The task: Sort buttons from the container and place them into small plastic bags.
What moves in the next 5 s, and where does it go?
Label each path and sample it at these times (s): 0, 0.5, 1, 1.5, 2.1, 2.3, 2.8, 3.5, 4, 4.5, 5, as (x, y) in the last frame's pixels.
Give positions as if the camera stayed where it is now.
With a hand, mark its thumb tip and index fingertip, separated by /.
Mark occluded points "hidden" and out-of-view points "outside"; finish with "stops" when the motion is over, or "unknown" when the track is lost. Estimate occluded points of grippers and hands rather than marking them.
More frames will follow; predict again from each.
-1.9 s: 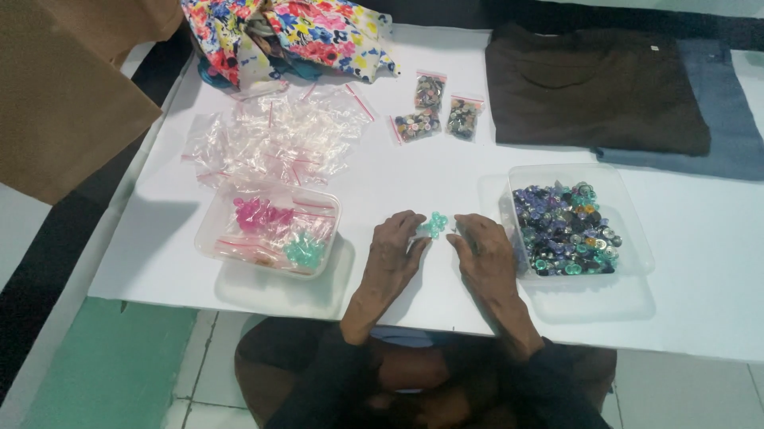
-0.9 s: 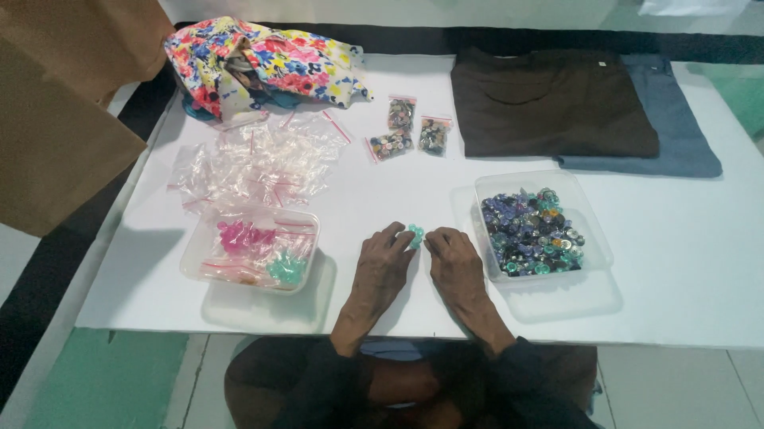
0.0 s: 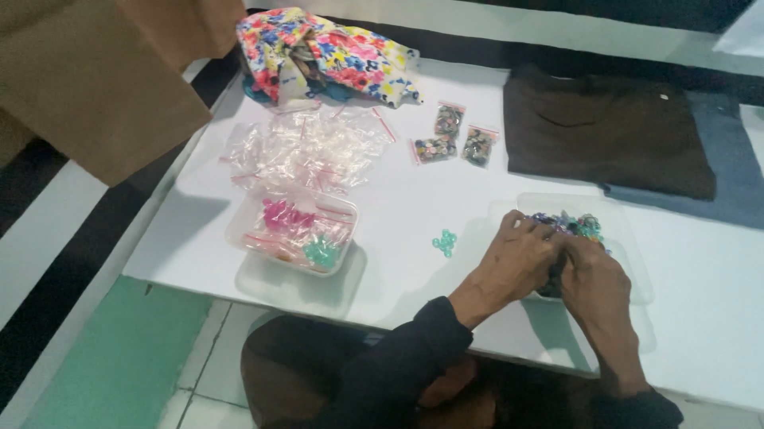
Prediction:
small clear zip bag: hidden hidden hidden hidden hidden (355, 180) (375, 173) (453, 181) (457, 224) (478, 237) (449, 286)
left hand: (548, 255)/(558, 240) (544, 260)/(559, 229) (439, 258)/(443, 231) (437, 241)/(438, 221) (434, 240)/(433, 231) (439, 244)/(436, 234) (442, 243)/(433, 228) (450, 234)/(430, 204) (446, 227)/(444, 224) (476, 256)/(475, 248) (442, 279)/(451, 270)
right hand: (562, 256)/(558, 238) (555, 250)/(554, 229) (464, 262)/(473, 237) (455, 242)/(461, 221) (359, 185)/(355, 165) (366, 188)/(357, 180) (394, 175)/(391, 168) (471, 188)/(466, 179) (487, 243)/(480, 237) (471, 265)/(477, 243) (463, 291)/(451, 268)

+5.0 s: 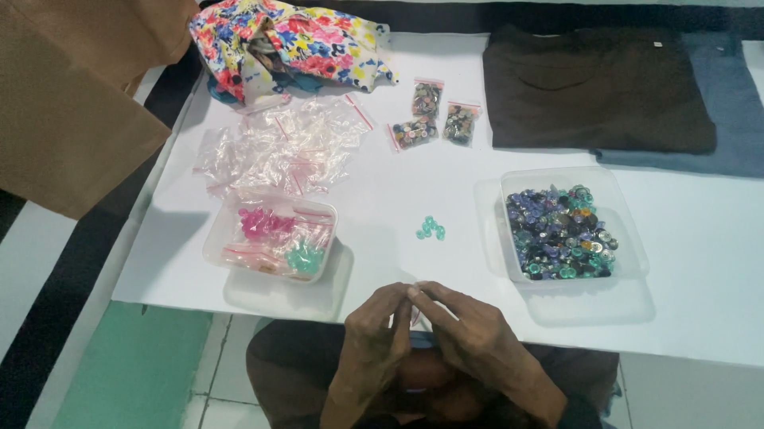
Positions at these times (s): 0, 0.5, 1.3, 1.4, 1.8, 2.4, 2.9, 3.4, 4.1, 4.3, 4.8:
small clear zip bag: (415, 307) (408, 291) (423, 311) (427, 317) (418, 310) (418, 301) (415, 291) (411, 257) (413, 246) stops
left hand: (409, 300)/(418, 288) (409, 310)/(414, 296) (447, 364)/(435, 312) (444, 362)/(424, 313) (432, 368)/(421, 330) (446, 361)/(431, 323) (395, 309)/(403, 306) (396, 270)/(407, 262) (401, 253)/(413, 236) stops
right hand: (432, 311)/(414, 292) (439, 313)/(420, 307) (461, 352)/(441, 327) (462, 353)/(440, 327) (463, 355)/(436, 327) (463, 358)/(440, 334) (451, 312)/(440, 279) (457, 232)/(458, 225) (421, 240)/(414, 229) (425, 238)/(415, 223) (432, 231)/(418, 213)

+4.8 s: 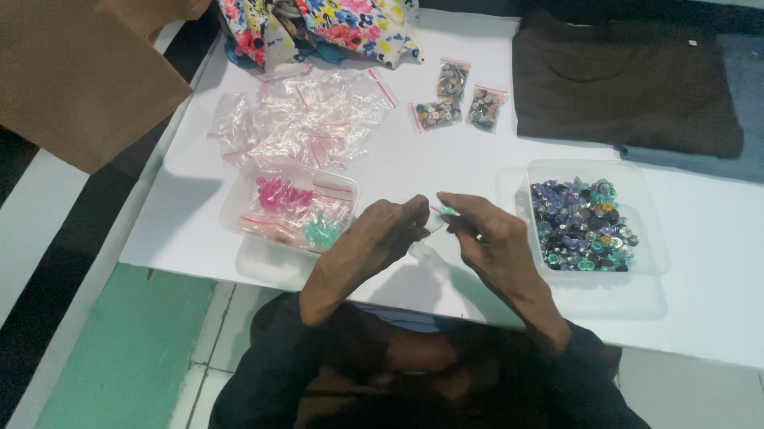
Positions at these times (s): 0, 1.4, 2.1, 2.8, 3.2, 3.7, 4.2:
bunch of teal buttons: (445, 211) hidden (404, 233) (409, 240) (413, 238) (414, 246) hidden
small clear zip bag: (430, 226) (416, 224) (410, 217) (414, 227) (418, 220) (423, 241) (421, 229)
left hand: (418, 231)/(426, 220) (410, 228)/(419, 219) (397, 226)/(404, 215) (399, 237)/(414, 220) (398, 232)/(410, 220) (410, 232)/(419, 220) (414, 234)/(419, 226)
right hand: (449, 214)/(437, 195) (431, 219)/(420, 207) (438, 228)/(435, 218) (428, 213)/(419, 200) (498, 243)/(501, 222) (433, 211)/(429, 200) (424, 241)/(419, 211)

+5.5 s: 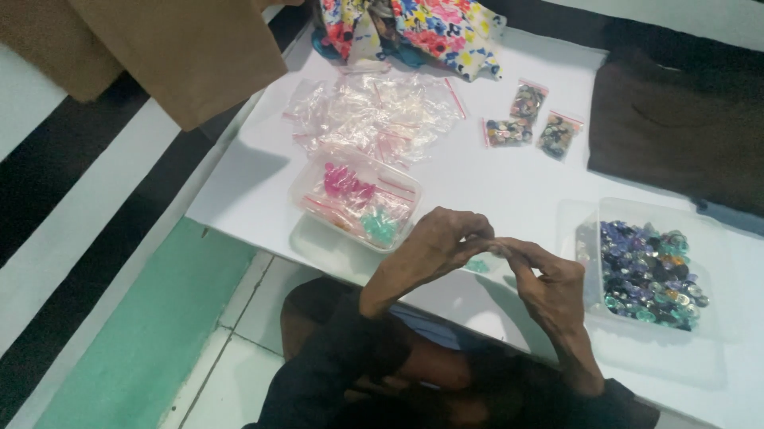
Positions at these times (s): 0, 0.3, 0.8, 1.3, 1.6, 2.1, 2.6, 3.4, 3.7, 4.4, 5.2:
bunch of teal buttons: (477, 265) (455, 246) (351, 209) hidden hidden hidden hidden (414, 212) stops
small clear zip bag: (485, 255) (459, 234) (354, 198) (364, 200) hidden hidden hidden (411, 207) stops
left hand: (493, 246)/(490, 244) (472, 215)/(479, 210) (374, 176)/(379, 170) (372, 172)/(380, 147) (364, 183)/(371, 177) (378, 190)/(372, 162) (373, 179)/(376, 178) (507, 215)/(512, 206) (664, 268)/(685, 262) (644, 260)/(661, 242) (663, 259)/(676, 248)
right hand: (505, 244)/(494, 240) (482, 216)/(474, 210) (362, 218)/(352, 197) (343, 226)/(358, 205) (340, 229)/(358, 206) (353, 235)/(369, 204) (349, 242)/(373, 204) (563, 254)/(576, 231) (721, 263)/(705, 248) (702, 258)/(684, 254) (742, 270)/(719, 256)

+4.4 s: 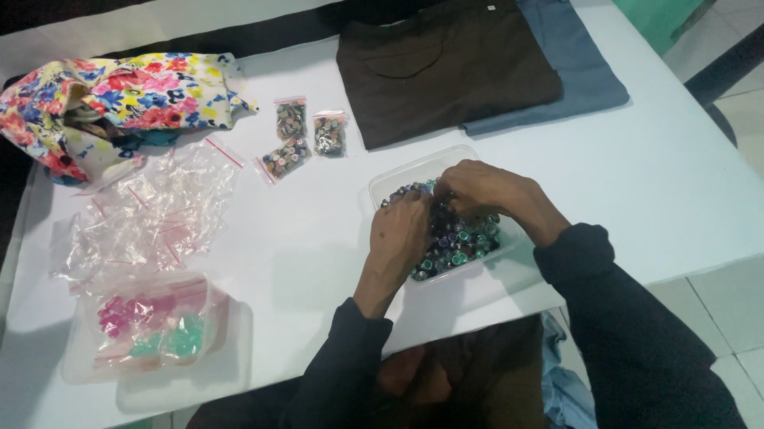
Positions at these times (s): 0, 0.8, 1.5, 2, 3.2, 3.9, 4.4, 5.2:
left hand: (420, 228)/(427, 204) (422, 225)/(425, 210) (430, 216)/(432, 197) (449, 198)/(459, 190) (437, 190)/(441, 188) (450, 187)/(453, 169) (449, 189)/(454, 177) (452, 184)/(445, 163)
right hand: (451, 204)/(445, 205) (466, 207)/(452, 201) (451, 202)/(445, 200) (464, 191)/(453, 192) (463, 182)/(462, 181) (463, 173)/(455, 168) (460, 178)/(448, 176) (458, 183)/(450, 168)

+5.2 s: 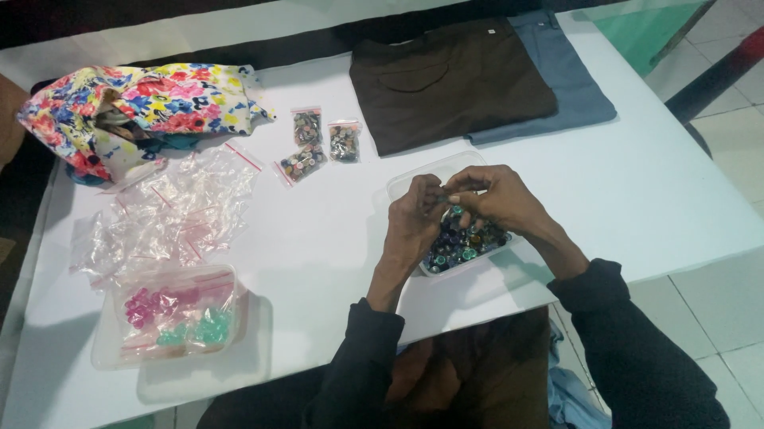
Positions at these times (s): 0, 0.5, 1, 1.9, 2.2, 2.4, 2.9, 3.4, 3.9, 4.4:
few teal buttons: (445, 195) (444, 198) (442, 196) (356, 241) (330, 254) stops
left hand: (447, 202)/(440, 182) (446, 203)/(439, 180) (445, 200)/(440, 180) (335, 252)/(328, 240) (335, 260)/(326, 241) (332, 262)/(321, 240) (387, 212)/(395, 196) (420, 194)/(430, 188) (417, 196)/(427, 186) (428, 195)/(433, 186)
right hand: (453, 201)/(445, 186) (459, 203)/(448, 186) (455, 199)/(450, 186) (347, 252)/(342, 249) (340, 257)/(339, 245) (340, 267)/(331, 253) (433, 196)/(425, 194) (456, 179)/(456, 183) (458, 201)/(450, 199) (440, 186)/(435, 181)

